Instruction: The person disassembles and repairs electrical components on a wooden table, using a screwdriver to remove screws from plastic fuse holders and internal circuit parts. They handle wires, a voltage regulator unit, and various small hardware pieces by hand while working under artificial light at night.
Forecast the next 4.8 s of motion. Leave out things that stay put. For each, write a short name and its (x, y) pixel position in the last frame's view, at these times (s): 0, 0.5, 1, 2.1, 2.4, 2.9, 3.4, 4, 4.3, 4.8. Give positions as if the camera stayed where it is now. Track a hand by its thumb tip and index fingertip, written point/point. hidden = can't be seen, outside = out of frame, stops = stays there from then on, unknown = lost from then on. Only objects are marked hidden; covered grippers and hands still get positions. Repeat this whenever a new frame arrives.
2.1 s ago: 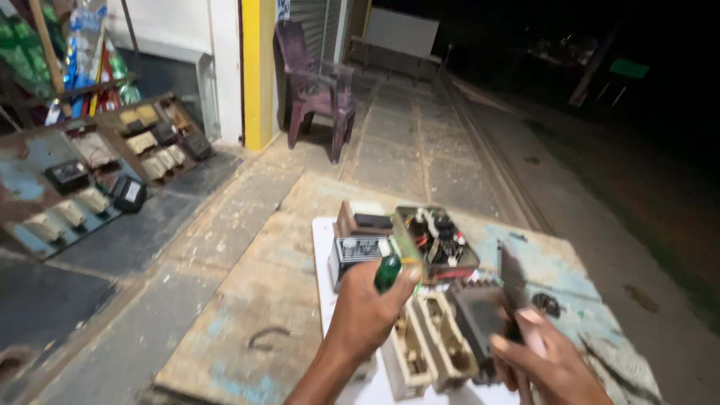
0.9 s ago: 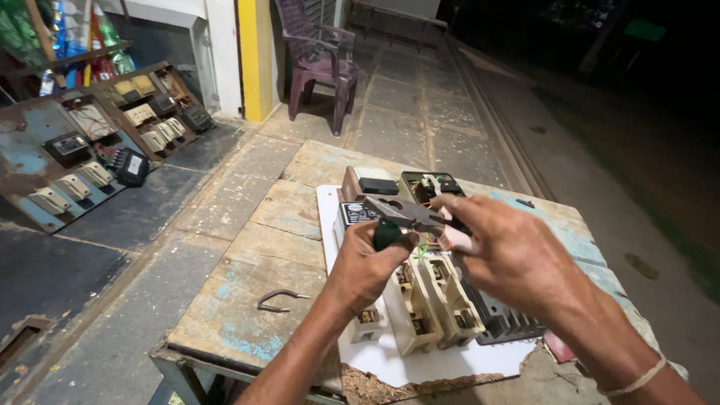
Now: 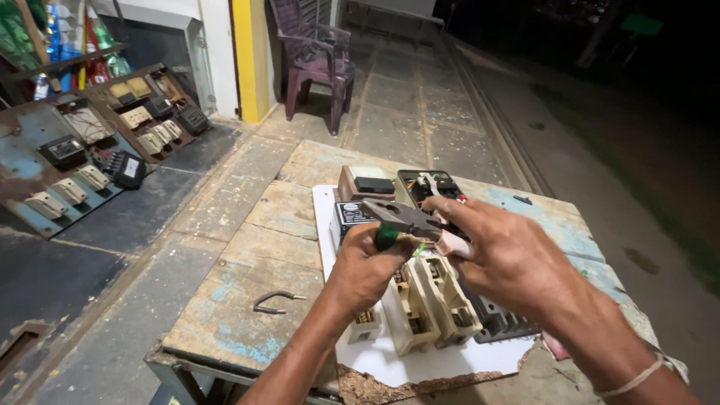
green-handled screwdriver: (384, 242) (399, 248) (378, 241) (380, 267) (379, 255) (375, 259) (369, 260) (373, 260) (374, 256) (369, 255)
pink-handled pliers: (444, 236) (525, 254) (594, 357) (580, 352) stops
left hand: (415, 248)/(421, 250) (428, 246)/(417, 263) (410, 238)/(384, 264) (359, 305)/(358, 300) (351, 303)/(356, 298) (345, 305)/(360, 298) (346, 310)/(358, 304) (351, 305)/(362, 301) (351, 302)/(361, 299) (358, 298)/(364, 292)
right hand: (457, 256)/(433, 204) (521, 278)/(507, 220) (586, 380)/(613, 355) (412, 191)/(407, 223) (389, 196)/(376, 213) (362, 232)/(371, 207) (355, 241)/(352, 205) (367, 244)/(365, 199) (369, 243)/(364, 199) (369, 243)/(370, 197)

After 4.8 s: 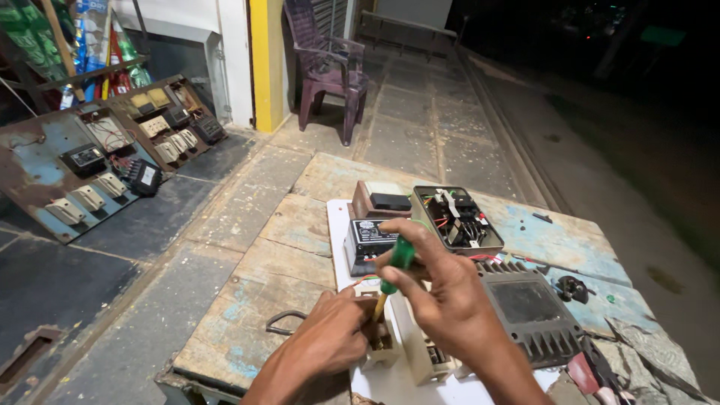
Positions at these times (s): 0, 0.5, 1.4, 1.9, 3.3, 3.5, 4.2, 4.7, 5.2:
left hand: (373, 327)/(379, 321) (378, 331)/(380, 330) (376, 326)/(379, 320) (369, 307)/(384, 289) (367, 315)/(388, 312) (369, 317)/(387, 319) (371, 321)/(382, 321) (406, 296)/(407, 293) (415, 302)/(421, 293)
right hand: (387, 274)/(388, 226) (382, 271)/(392, 232) (389, 268)/(399, 229) (384, 274)/(394, 236) (385, 274)/(386, 240) (387, 273)/(381, 241) (389, 279)/(392, 248) (377, 278)/(383, 268) (395, 217)/(401, 265)

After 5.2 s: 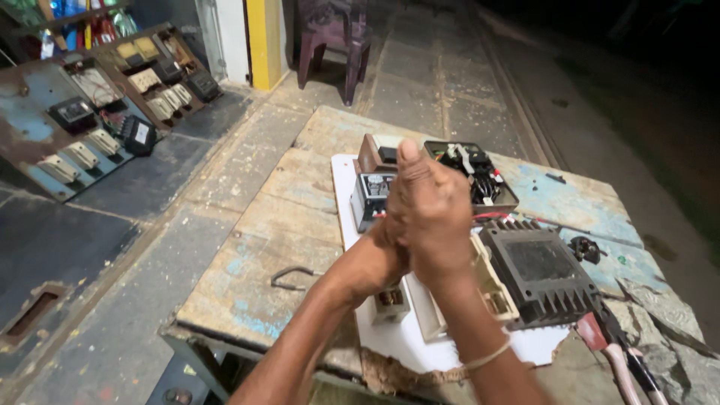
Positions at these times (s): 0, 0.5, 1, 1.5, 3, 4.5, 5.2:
green-handled screwdriver: (405, 234) (416, 234) (423, 227) (427, 223) (418, 223) (411, 233) (400, 242)
left hand: (424, 247)/(430, 238) (428, 259)/(426, 247) (424, 266)/(426, 254) (420, 263)/(415, 263) (415, 261)/(416, 257) (391, 270)/(411, 259) (378, 276)/(401, 269)
right hand: (410, 148)/(415, 202) (395, 163)/(423, 211) (410, 169)/(429, 214) (412, 168)/(424, 212) (404, 161)/(418, 205) (412, 180)/(424, 220) (414, 170)/(413, 216)

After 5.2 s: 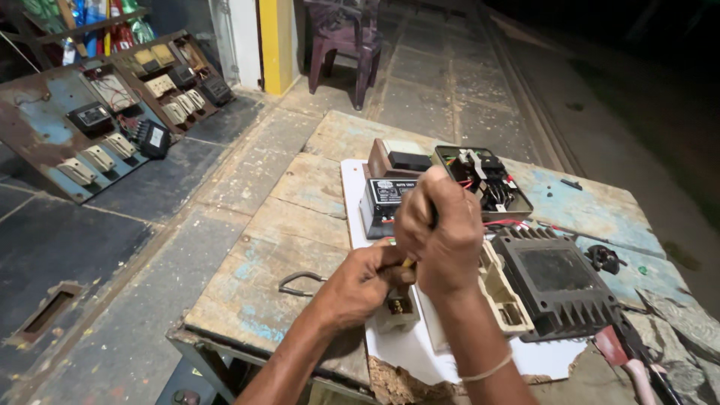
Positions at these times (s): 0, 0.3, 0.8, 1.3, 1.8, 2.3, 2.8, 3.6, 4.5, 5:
green-handled screwdriver: (416, 250) (412, 255) (409, 269) (414, 282) (389, 284) (384, 272) (384, 274) (397, 287) (555, 336) (541, 351)
white board with mounted fuse holders and electrical units: (459, 241) (459, 241) (459, 241) (459, 241) (459, 241) (459, 241) (459, 241) (459, 241) (454, 257) (459, 250)
left hand: (391, 283)/(415, 276) (399, 273)/(407, 275) (407, 268)/(415, 270) (404, 272)/(407, 280) (414, 268)/(415, 271) (414, 261)/(423, 263) (413, 270)/(421, 272) (407, 271)/(418, 272) (416, 336)/(403, 246) (417, 332)/(410, 256)
right hand: (433, 174)/(431, 223) (409, 173)/(419, 217) (420, 165)/(427, 206) (427, 166)/(431, 215) (422, 164)/(425, 208) (424, 166)/(415, 211) (420, 168)/(420, 214) (431, 170)/(421, 220) (446, 296)/(473, 281) (441, 307)/(476, 283)

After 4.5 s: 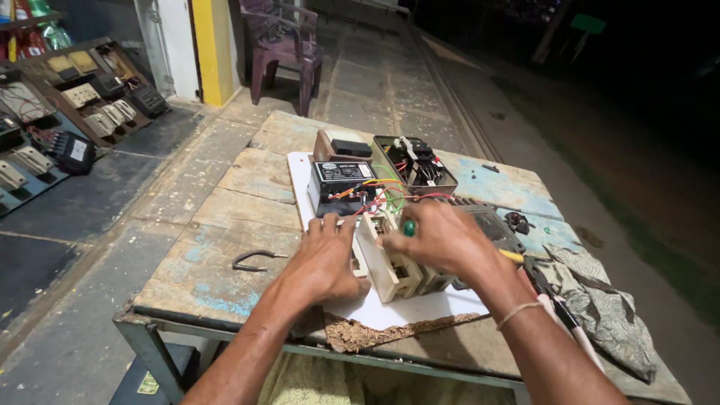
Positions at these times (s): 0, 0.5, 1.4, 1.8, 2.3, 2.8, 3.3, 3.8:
green-handled screwdriver: (456, 240) (450, 258) (456, 267) (469, 263) (572, 246) (588, 239) stops
white board with mounted fuse holders and electrical units: (390, 216) (394, 210) (392, 207) (394, 205) (400, 210) (396, 204) (399, 203) (389, 203)
left hand: (364, 289)/(346, 214) (365, 285)/(353, 222) (366, 276)/(354, 216) (366, 278)/(356, 220) (363, 265)/(356, 212) (463, 264)/(426, 208) (456, 283)/(426, 210) (433, 288)/(421, 215)
right hand: (384, 244)/(407, 233) (382, 257)/(411, 236) (401, 251)/(429, 256) (396, 248)/(422, 246) (473, 214)/(504, 204) (449, 207)/(467, 190) (448, 211)/(468, 196) (451, 215)/(476, 203)

